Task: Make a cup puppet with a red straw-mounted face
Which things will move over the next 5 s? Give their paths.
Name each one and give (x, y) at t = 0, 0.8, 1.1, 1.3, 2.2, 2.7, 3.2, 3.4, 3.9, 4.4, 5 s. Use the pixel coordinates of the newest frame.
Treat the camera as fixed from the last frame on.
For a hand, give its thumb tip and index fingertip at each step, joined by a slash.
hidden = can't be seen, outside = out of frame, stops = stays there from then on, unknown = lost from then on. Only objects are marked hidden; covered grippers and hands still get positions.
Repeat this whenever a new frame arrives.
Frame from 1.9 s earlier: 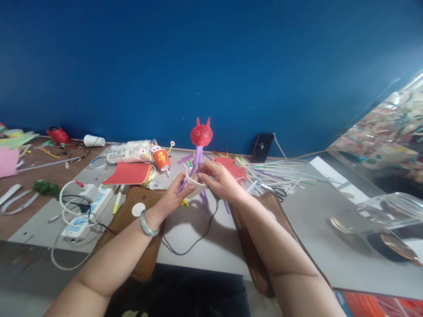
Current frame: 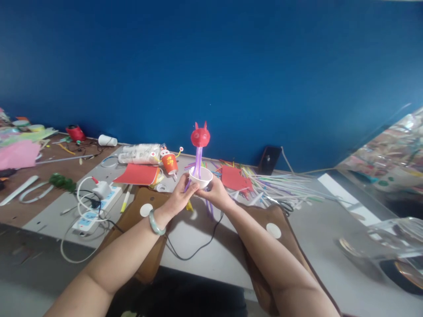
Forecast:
white cup puppet with red face on purple straws: (199, 174) (191, 183) stops
left hand: (198, 183)/(198, 175) (191, 191)/(197, 191) (187, 193)/(190, 198) (189, 192)/(191, 196) (196, 190)/(195, 192) (192, 193)/(191, 198) (189, 194)/(192, 196) (188, 194)/(192, 197) (193, 191)/(193, 195) (194, 193)/(193, 196) (190, 193)/(191, 198)
right hand: (192, 190)/(195, 174) (194, 192)/(193, 180) (191, 197)/(186, 183) (190, 197)/(185, 182) (190, 194)/(187, 182) (187, 195)/(187, 182) (187, 195)/(186, 183) (187, 196)/(186, 182) (189, 194)/(188, 180) (186, 195)/(185, 183) (186, 196)/(184, 182)

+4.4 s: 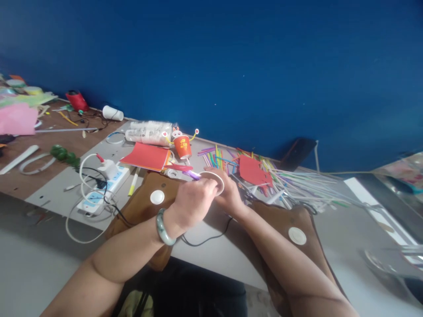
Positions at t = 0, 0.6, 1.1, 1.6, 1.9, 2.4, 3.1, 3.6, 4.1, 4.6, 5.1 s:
white cup puppet with red face on purple straws: (210, 177) (209, 176) (209, 177) (207, 174) (215, 174) (217, 175) (217, 183) (216, 182) (214, 182) (215, 181) (227, 160)
left hand: (215, 187)/(212, 189) (210, 186)/(210, 191) (213, 185)/(211, 191) (214, 180)/(214, 185) (215, 179)/(215, 184) (215, 182)/(220, 183) (213, 189)/(215, 194) (213, 190)/(207, 193) (212, 186)/(211, 194) (212, 182)/(215, 178) (212, 170)/(201, 158)
right hand: (204, 187)/(203, 173) (204, 188)/(202, 172) (207, 189)/(204, 173) (209, 190)/(213, 167) (226, 183)/(227, 167) (227, 188)/(231, 182) (231, 196)/(234, 197) (231, 194)/(235, 197) (227, 191)/(227, 191) (223, 181)/(221, 180) (245, 159)/(241, 162)

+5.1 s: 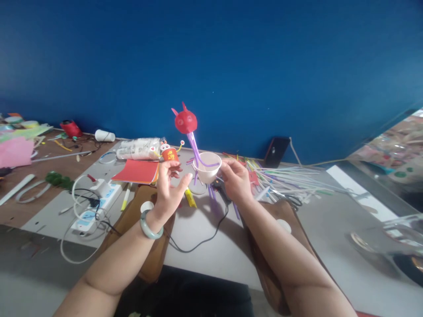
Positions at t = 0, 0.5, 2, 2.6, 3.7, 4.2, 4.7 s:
white cup puppet with red face on purple straws: (206, 165) (202, 162) (181, 182) (182, 183) (183, 183) (180, 178) (191, 185)
left hand: (191, 175)/(181, 166) (192, 173)/(191, 164) (186, 195)/(197, 171) (186, 197)/(192, 170) (189, 200)/(189, 172) (177, 187)/(188, 166) (187, 190)/(202, 176)
right hand: (220, 162)/(218, 165) (215, 165)/(214, 169) (204, 180)/(203, 184) (202, 185)/(201, 185) (204, 180)/(205, 185) (208, 175)/(208, 180) (208, 176)/(205, 169)

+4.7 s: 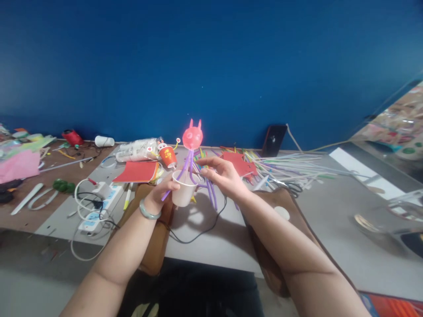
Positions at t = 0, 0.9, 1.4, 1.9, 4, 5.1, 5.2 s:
white cup puppet with red face on purple straws: (184, 180) (193, 183) (195, 177) (197, 176) (208, 160) stops
red cup puppet with white rabbit face: (168, 156) (168, 156) (168, 156) (168, 156) hidden (178, 135) (181, 135)
left hand: (180, 185)/(196, 171) (190, 192)/(202, 170) (195, 186)/(197, 167) (195, 184)/(196, 167) unknown
right hand: (199, 170)/(197, 163) (195, 172)/(198, 173) (197, 169)/(199, 171) (197, 170)/(201, 171) (204, 169)/(208, 153) stops

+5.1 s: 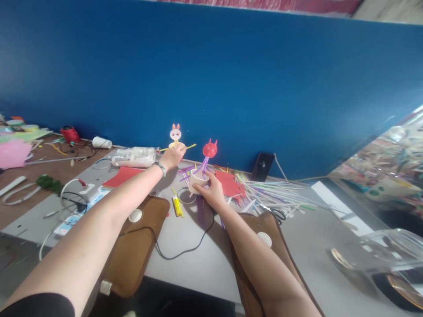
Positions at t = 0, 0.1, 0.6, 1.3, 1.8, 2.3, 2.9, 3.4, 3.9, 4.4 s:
white cup puppet with red face on purple straws: (200, 176) (200, 176) (199, 177) (199, 177) (195, 177) (193, 180) (192, 178) (191, 180) (189, 181) (187, 183)
left hand: (178, 153)/(184, 148) (180, 153)/(187, 148) (174, 153)/(180, 149) (171, 159)/(175, 156) (189, 180)/(187, 176) (184, 182)/(183, 179) (181, 179)/(181, 175) (177, 174)/(178, 176) (177, 174)/(175, 177) (177, 175)/(180, 175)
right hand: (194, 185)/(200, 171) (195, 184)/(201, 171) (194, 185)/(200, 172) (194, 185)/(200, 172) (190, 188)/(196, 173) (190, 190)/(194, 174) (186, 188)/(193, 174) (186, 188)/(192, 174) (184, 191)/(190, 176) (183, 193)/(188, 178)

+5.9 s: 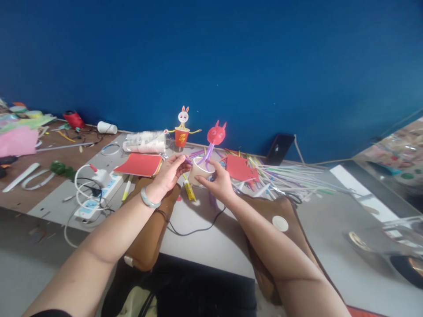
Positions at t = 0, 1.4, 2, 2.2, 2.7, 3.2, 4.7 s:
white cup puppet with red face on purple straws: (203, 166) (193, 160) (193, 160) (193, 159) (197, 164) (202, 175) (202, 176)
left hand: (187, 155)/(186, 158) (192, 164)/(197, 158) (200, 179)/(201, 159) (198, 177)/(201, 160) (198, 181)/(203, 169) (202, 194)/(208, 172) (205, 194)/(207, 184)
right hand: (196, 176)/(204, 161) (204, 167)/(204, 165) (206, 166)/(206, 165) (206, 166)/(206, 165) (210, 164)/(212, 159) (207, 169)/(206, 171) (207, 166)/(207, 168)

